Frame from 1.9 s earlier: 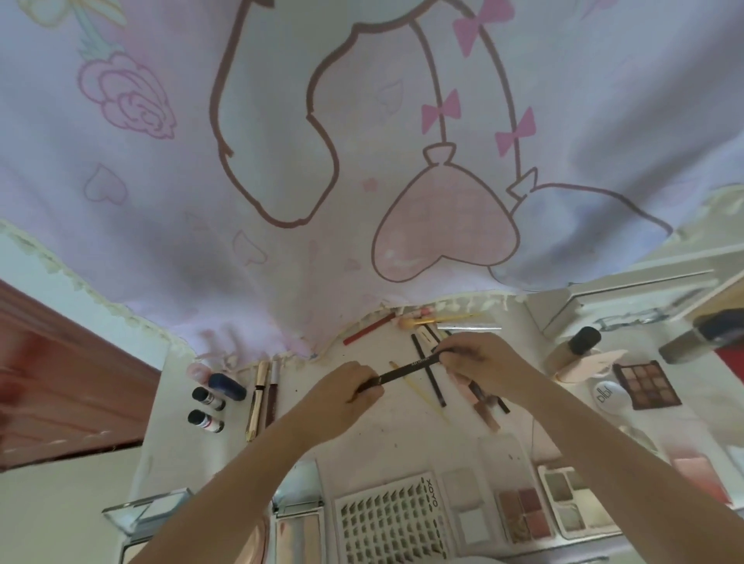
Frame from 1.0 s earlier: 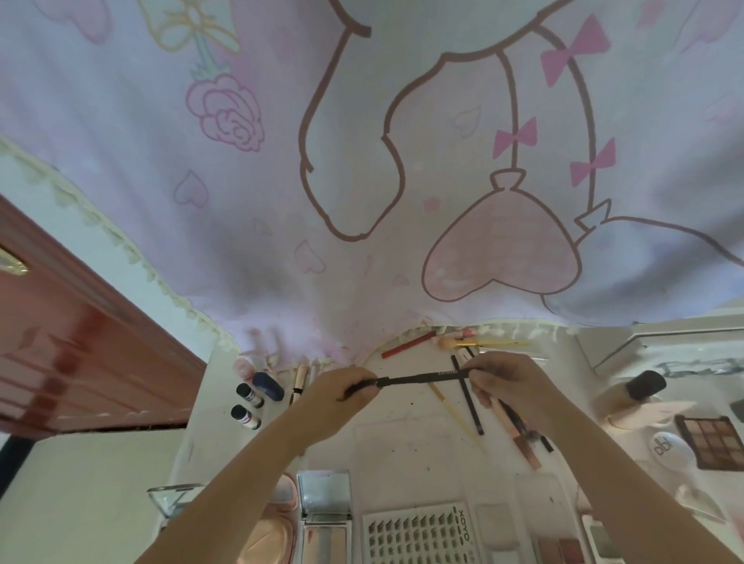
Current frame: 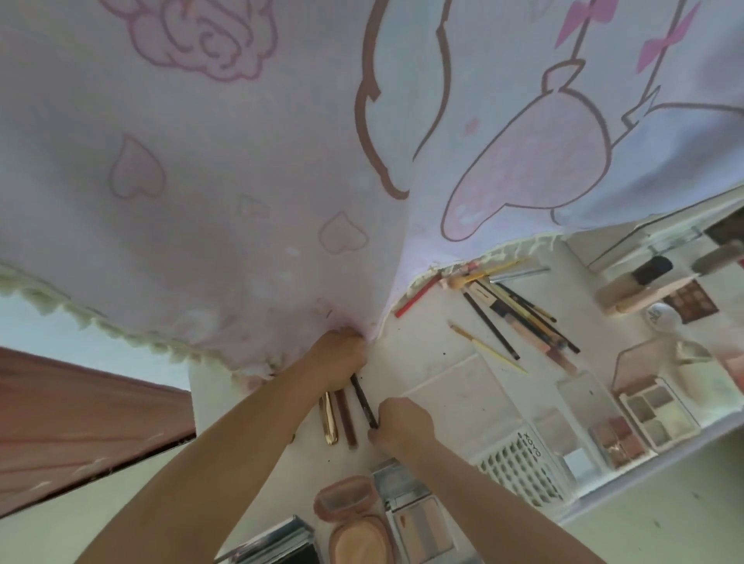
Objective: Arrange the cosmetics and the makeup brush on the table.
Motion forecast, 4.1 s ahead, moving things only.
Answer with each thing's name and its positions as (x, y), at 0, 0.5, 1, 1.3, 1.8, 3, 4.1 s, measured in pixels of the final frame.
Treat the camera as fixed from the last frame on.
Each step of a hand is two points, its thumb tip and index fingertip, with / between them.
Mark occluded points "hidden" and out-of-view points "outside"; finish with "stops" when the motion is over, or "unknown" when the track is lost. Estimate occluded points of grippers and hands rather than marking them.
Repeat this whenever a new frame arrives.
small beige bottle with black cap: (487, 298) (487, 298) (480, 295) (498, 277) (547, 301) (593, 293) (535, 339)
left hand: (350, 354)/(357, 352) (397, 352)/(398, 343) (419, 359)/(394, 329) (436, 338)/(405, 313) (511, 291)/(535, 303) (537, 289)/(560, 309) (493, 346)/(505, 356)
right hand: (375, 424)/(382, 430) (494, 324)/(496, 321) (495, 304)/(498, 300) (514, 288)/(523, 294) (549, 264)/(542, 298) (587, 292)/(606, 259) (523, 329)/(529, 324)

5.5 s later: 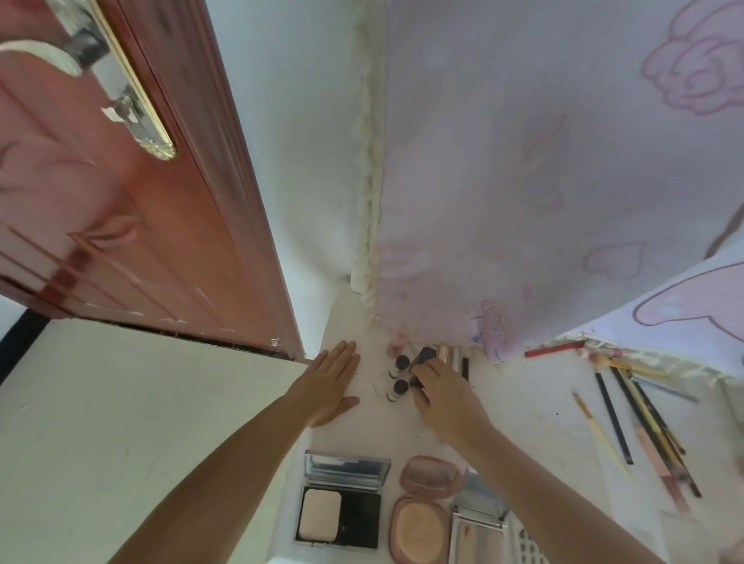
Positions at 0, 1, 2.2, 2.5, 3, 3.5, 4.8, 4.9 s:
peach tube with brown cap: (663, 470) (663, 470) (688, 441) outside outside outside (555, 448) (530, 436)
left hand: (357, 392)/(354, 347) (460, 384)/(436, 367) (666, 435)/(644, 400) outside/(728, 417) outside outside (526, 465)/(520, 445) (500, 459)/(491, 432)
right hand: (410, 380)/(405, 365) (547, 422)/(541, 403) (729, 440)/(718, 449) outside outside outside (586, 415)/(596, 426) (561, 402)/(570, 415)

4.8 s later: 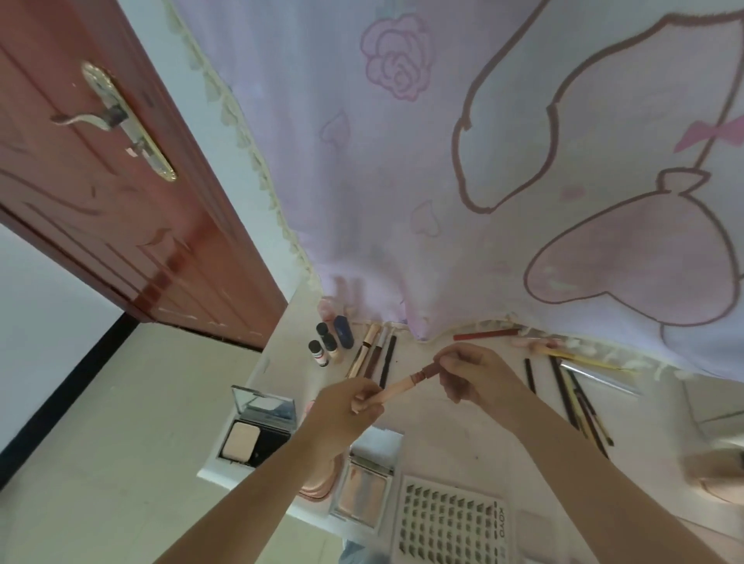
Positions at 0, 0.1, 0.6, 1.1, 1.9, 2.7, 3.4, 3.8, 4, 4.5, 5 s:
peach tube with brown cap: (401, 386) (382, 375) (337, 335) (322, 331) (340, 345) (382, 376) (403, 375) stops
slim black cosmetic pencil: (530, 377) (530, 377) (530, 377) (530, 377) (530, 377) (530, 377) (530, 377) (547, 388) (546, 398) (528, 377) (585, 273)
left hand: (379, 400)/(383, 387) (361, 395)/(364, 377) (304, 348)/(310, 335) (288, 340)/(292, 331) (295, 370)/(299, 330) (298, 372)/(296, 334) (469, 397)/(471, 370) (497, 400)/(498, 359) (519, 388)/(514, 371) (487, 374)/(461, 373) (395, 284)/(380, 307)
right hand: (438, 363)/(433, 367) (419, 351)/(414, 358) (371, 333)/(366, 337) (342, 329)/(347, 334) (383, 333)/(380, 338) (401, 350)/(406, 347) (551, 416)/(559, 417) (562, 405)/(565, 412) (579, 398)/(567, 406) (563, 366)/(563, 387) (631, 277)/(619, 297)

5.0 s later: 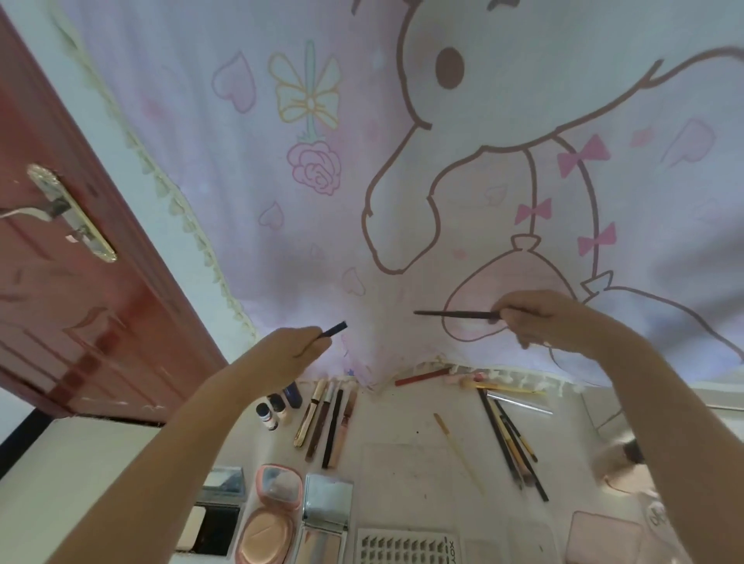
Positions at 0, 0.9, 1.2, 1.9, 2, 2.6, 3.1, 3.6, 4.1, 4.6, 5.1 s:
slim black cosmetic pencil: (459, 314) (375, 380) (358, 424) (350, 435) stops
long black cosmetic pencil: (500, 436) (500, 436) (500, 436) (500, 436) (500, 436) (495, 435) (466, 423) (385, 379) (401, 370) (395, 381) (377, 411)
left hand: (327, 338)/(315, 360) (345, 358)/(346, 376) (351, 387)/(362, 390) (357, 399)/(378, 395) (369, 403)/(385, 398) (417, 441)/(412, 409) (456, 420)/(436, 412) (379, 382)/(362, 397) (388, 375)/(371, 390) (382, 381)/(365, 388) (355, 408)/(357, 407)
right hand: (498, 314)/(490, 329) (402, 402)/(401, 412) (358, 457)/(367, 462) (393, 448)/(390, 456) (447, 439)/(445, 446) (510, 466)/(515, 470) (477, 426)/(493, 433) (473, 382)/(480, 383) (442, 360)/(441, 362) (431, 369)/(426, 370) (398, 378)/(390, 384)

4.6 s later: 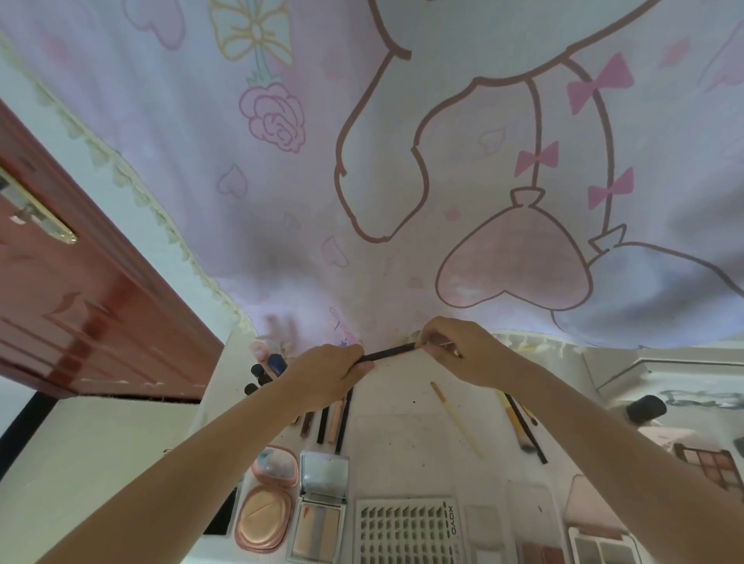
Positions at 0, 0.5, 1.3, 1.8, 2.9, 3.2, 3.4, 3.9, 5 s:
long black cosmetic pencil: (388, 352) (371, 378) (361, 402) stops
red cosmetic pencil: (417, 345) (417, 345) (417, 345) (409, 344) (432, 342) (435, 330) (433, 326) (400, 304) (352, 401)
left hand: (372, 358)/(354, 365) (347, 383)/(350, 380) (351, 401)/(348, 400) (381, 391)/(387, 372) (419, 344)/(396, 346) (417, 330)/(390, 334) (418, 322)/(394, 321) (382, 304)/(357, 319) (336, 415)/(330, 417)
right hand: (424, 342)/(419, 343) (391, 349)/(383, 355) (373, 366)/(352, 356) (433, 354)/(422, 330) (453, 338)/(466, 347) (457, 326)/(477, 343) (454, 324)/(473, 345) (484, 282)/(478, 287) (378, 401)/(378, 406)

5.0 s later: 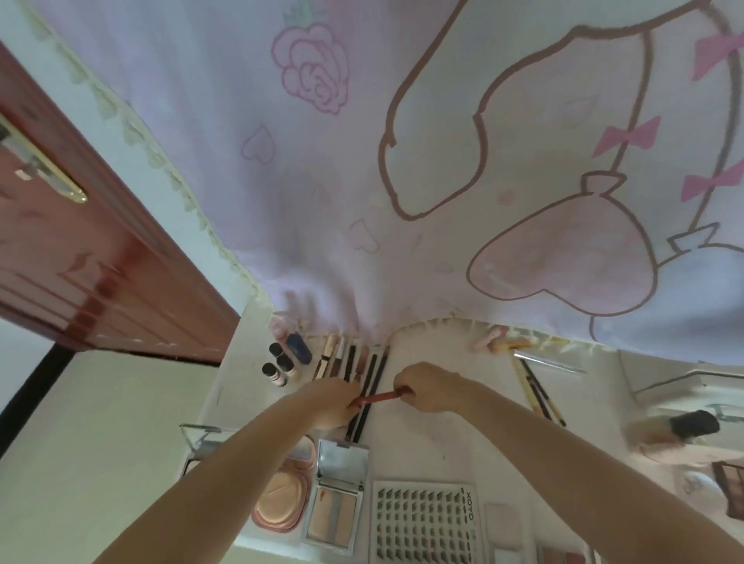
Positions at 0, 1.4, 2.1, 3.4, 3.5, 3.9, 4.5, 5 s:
red cosmetic pencil: (381, 397) (389, 383) (401, 369) (410, 408) stops
yellow makeup brush with dark bristles: (527, 387) (527, 387) (527, 387) (505, 400) (501, 398) (488, 359) (443, 328) (412, 348)
left hand: (357, 400)/(350, 401) (377, 408)/(364, 416) (390, 393)/(377, 399) (442, 404)/(436, 374) (447, 399)/(443, 364) (473, 349)/(464, 342) (420, 349)/(423, 359) (412, 375)/(416, 382)
right hand: (402, 390)/(400, 393) (406, 366)/(397, 372) (432, 367)/(417, 358) (535, 417)/(534, 413) (525, 405)/(523, 404) (529, 380)/(528, 385) (507, 343)/(508, 336) (495, 384)/(497, 383)

